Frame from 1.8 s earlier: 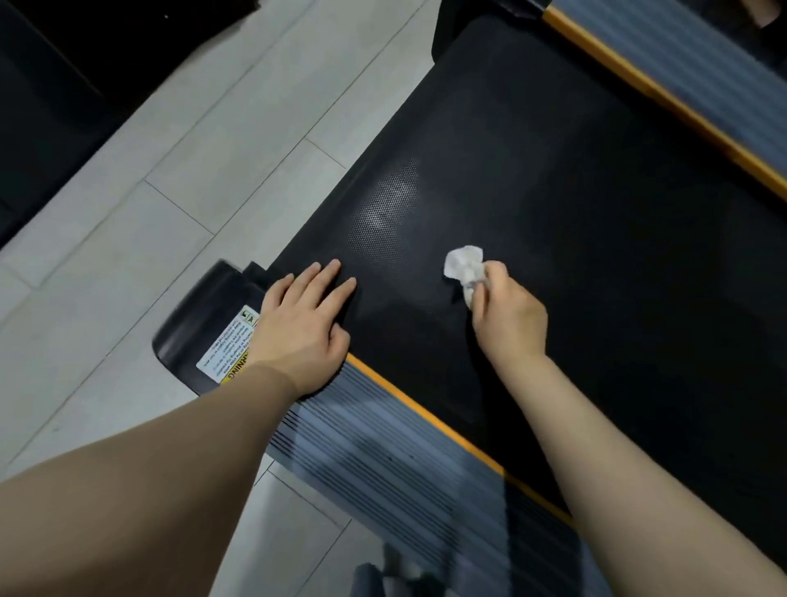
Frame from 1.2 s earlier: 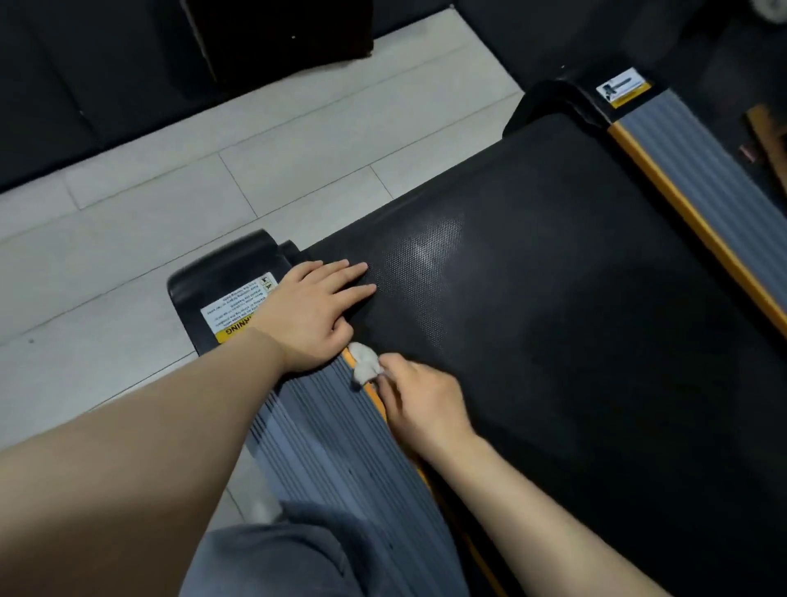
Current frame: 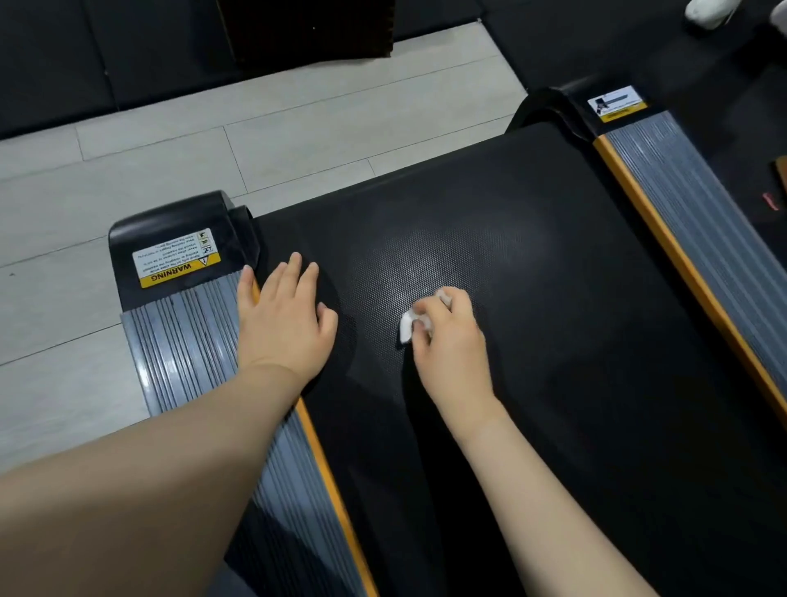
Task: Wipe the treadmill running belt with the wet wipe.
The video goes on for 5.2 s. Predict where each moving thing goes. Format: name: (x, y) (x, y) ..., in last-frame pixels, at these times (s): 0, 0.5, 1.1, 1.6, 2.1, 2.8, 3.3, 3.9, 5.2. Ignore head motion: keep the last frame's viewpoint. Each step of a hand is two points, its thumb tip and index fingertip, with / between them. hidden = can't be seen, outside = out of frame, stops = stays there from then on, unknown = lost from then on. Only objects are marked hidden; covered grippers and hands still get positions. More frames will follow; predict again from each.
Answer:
crumpled white wet wipe: (416, 321) (446, 302) (592, 250) (615, 237) (608, 228) (469, 242) (400, 272) (356, 304) (266, 273)
left hand: (321, 301)/(308, 261) (339, 315)/(351, 289) (342, 321)/(358, 300) (342, 321)/(355, 299) (341, 320)/(356, 302) (341, 319)/(353, 292) (335, 312)/(332, 275) (324, 311)/(330, 271) (253, 286)/(260, 250)
right hand: (417, 325)/(418, 312) (474, 304)/(464, 301) (601, 253)/(589, 246) (636, 236)/(634, 229) (632, 231)/(626, 218) (479, 253)/(467, 246) (417, 279)/(401, 274) (378, 311)/(374, 305) (281, 289)/(283, 297)

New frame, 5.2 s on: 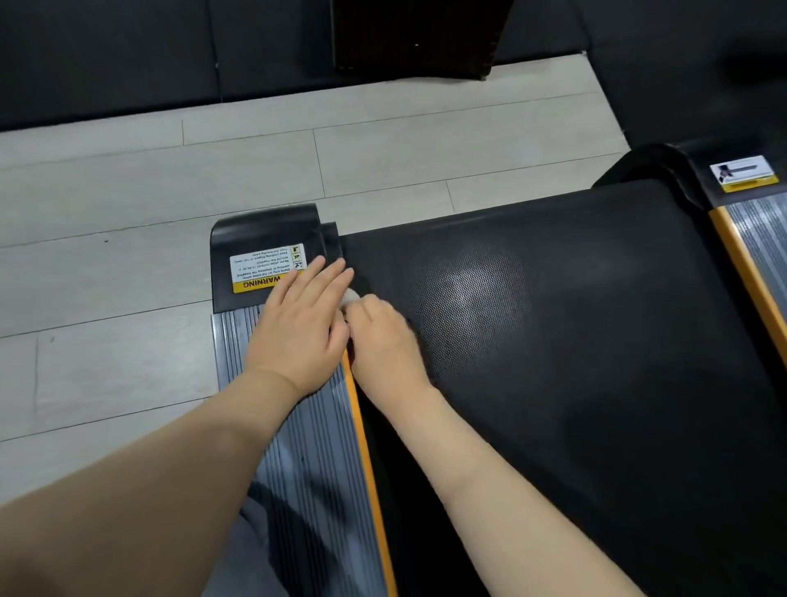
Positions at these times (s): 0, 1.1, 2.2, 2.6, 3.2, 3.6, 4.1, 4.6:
crumpled white wet wipe: (350, 298) (513, 254) (694, 225) (675, 255) (593, 244) (636, 228) (483, 254) (426, 246)
left hand: (338, 310)/(347, 272) (437, 316)/(432, 275) (437, 317)/(431, 272) (438, 318)/(431, 273) (439, 316)/(429, 275) (449, 322)/(433, 274) (445, 308)/(435, 262) (356, 278)/(362, 248)
right hand: (363, 318)/(361, 323) (546, 263)/(543, 263) (712, 237)/(710, 247) (699, 291)/(687, 266) (606, 251)/(606, 258) (654, 234)/(659, 241) (500, 253)/(495, 252) (447, 240)/(450, 245)

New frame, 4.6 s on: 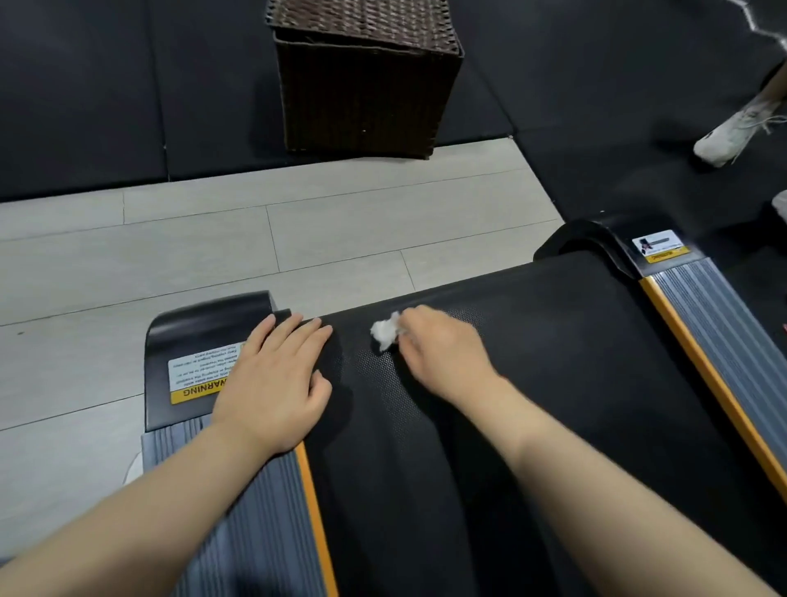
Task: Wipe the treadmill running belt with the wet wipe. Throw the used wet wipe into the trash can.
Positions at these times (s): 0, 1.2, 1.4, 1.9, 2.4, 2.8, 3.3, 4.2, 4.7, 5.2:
crumpled white wet wipe: (386, 331) (500, 254) (379, 292) (504, 261) (512, 258) (353, 297) (380, 288) (456, 237) (87, 151) hidden
left hand: (314, 373)/(319, 336) (298, 344)/(285, 326) (361, 337)/(348, 319) (415, 339)/(390, 311) (412, 328)/(401, 292) (282, 292)/(294, 283) (289, 294)/(303, 285) (352, 323)/(346, 297) outside unknown
right hand: (407, 325)/(410, 329) (507, 253)/(518, 261) (391, 294)/(400, 293) (519, 266)/(525, 267) (516, 254)/(526, 256) (359, 302)/(366, 308) (391, 292)/(387, 302) (475, 246)/(461, 244) (92, 153)/(102, 139) unknown

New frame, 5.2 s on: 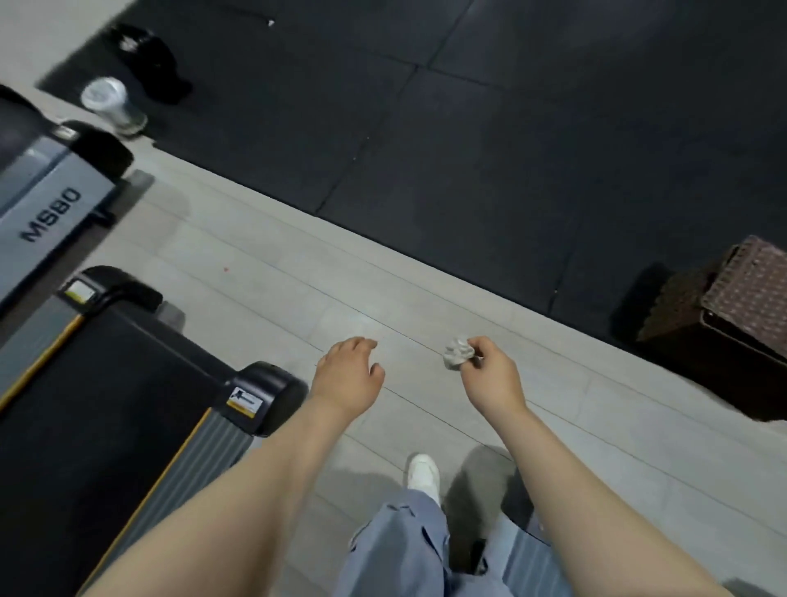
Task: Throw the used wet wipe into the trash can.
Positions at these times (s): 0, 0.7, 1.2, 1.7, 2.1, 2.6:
crumpled white wet wipe: (460, 353) (304, 179) (238, 2) outside outside outside
left hand: (375, 361)/(372, 339) (209, 215)/(201, 202) (158, 59)/(151, 59) outside outside outside
right hand: (468, 361)/(460, 346) (315, 172)/(307, 175) outside/(240, 6) outside outside outside

